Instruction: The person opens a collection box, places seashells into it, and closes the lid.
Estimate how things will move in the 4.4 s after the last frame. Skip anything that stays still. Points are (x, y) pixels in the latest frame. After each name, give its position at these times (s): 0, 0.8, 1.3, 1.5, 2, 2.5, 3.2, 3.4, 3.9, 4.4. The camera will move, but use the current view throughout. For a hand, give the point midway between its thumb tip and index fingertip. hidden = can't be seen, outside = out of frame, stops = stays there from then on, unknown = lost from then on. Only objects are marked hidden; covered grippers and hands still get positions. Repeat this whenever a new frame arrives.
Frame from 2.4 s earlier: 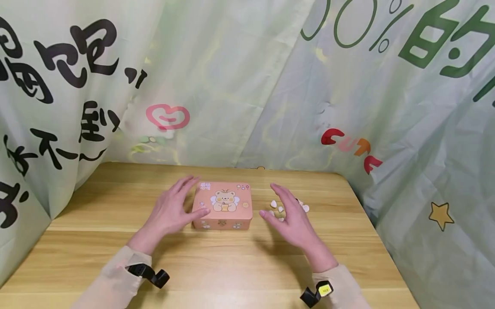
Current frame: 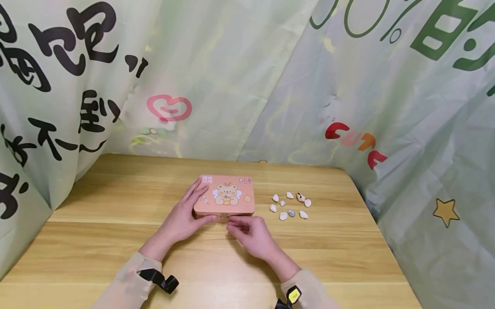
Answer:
right hand: (231, 226) (227, 226) (227, 224) (227, 223) (229, 216) (237, 206) (266, 184) (259, 185) (256, 180) (256, 175)

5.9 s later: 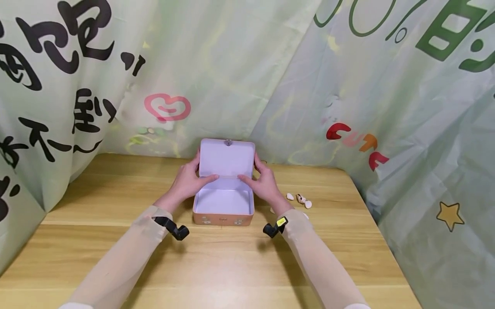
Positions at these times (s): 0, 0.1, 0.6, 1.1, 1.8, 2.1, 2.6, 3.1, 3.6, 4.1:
left hand: (212, 161) (212, 161) (212, 161) (211, 164) (212, 166) (212, 167) (213, 168) (209, 167) (210, 175) (212, 189)
right hand: (250, 162) (250, 162) (249, 163) (249, 165) (248, 167) (248, 168) (248, 168) (251, 167) (258, 170) (268, 179)

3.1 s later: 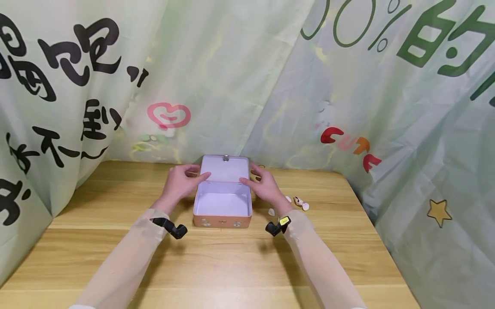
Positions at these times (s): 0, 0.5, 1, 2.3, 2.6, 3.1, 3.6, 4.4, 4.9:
left hand: (208, 172) (209, 179) (211, 191) (209, 203) stops
right hand: (249, 171) (255, 173) (265, 181) (287, 205) (292, 206) (300, 202) (300, 201) (301, 200) (301, 196)

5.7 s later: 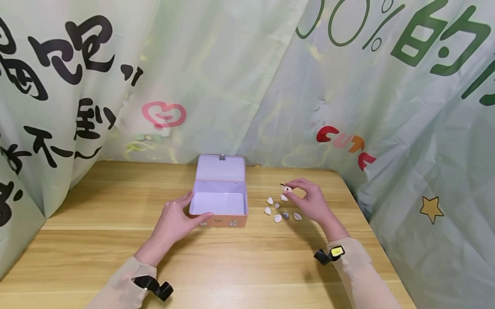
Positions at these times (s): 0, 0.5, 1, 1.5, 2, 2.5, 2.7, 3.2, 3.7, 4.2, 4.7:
brown-spotted seashell: (286, 188) (279, 187) (267, 188) (255, 187) (241, 187) (227, 188) (221, 190) (214, 196) (213, 201) (214, 205) (214, 205)
right hand: (288, 190) (281, 190) (270, 190) (256, 189) (243, 190) (228, 191) (222, 193) (216, 198) (216, 203) (219, 194) (240, 186)

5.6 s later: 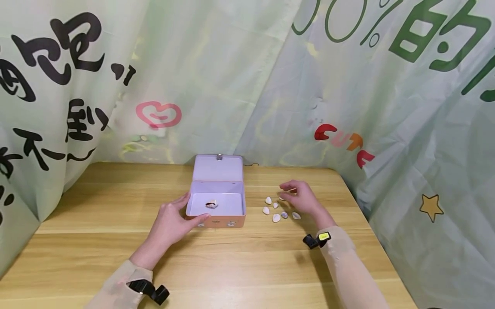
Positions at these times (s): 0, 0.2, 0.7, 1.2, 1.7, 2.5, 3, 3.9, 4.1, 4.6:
small white seashell: (281, 198) (281, 198) (282, 196) (283, 193) (276, 186) (258, 182) (249, 183) (231, 187) (228, 188) (221, 191)
right hand: (284, 192) (285, 196) (284, 198) (284, 194) (277, 187) (259, 184) (249, 185) (232, 189) (228, 191) (222, 193)

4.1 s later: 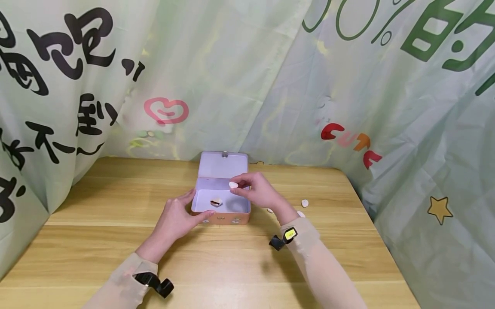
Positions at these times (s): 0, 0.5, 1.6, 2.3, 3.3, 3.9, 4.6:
small white seashell: (234, 185) (226, 188) (223, 189) hidden (228, 193) stops
right hand: (234, 188) (227, 190) (224, 193) (231, 188) (270, 189) (276, 195) (275, 200)

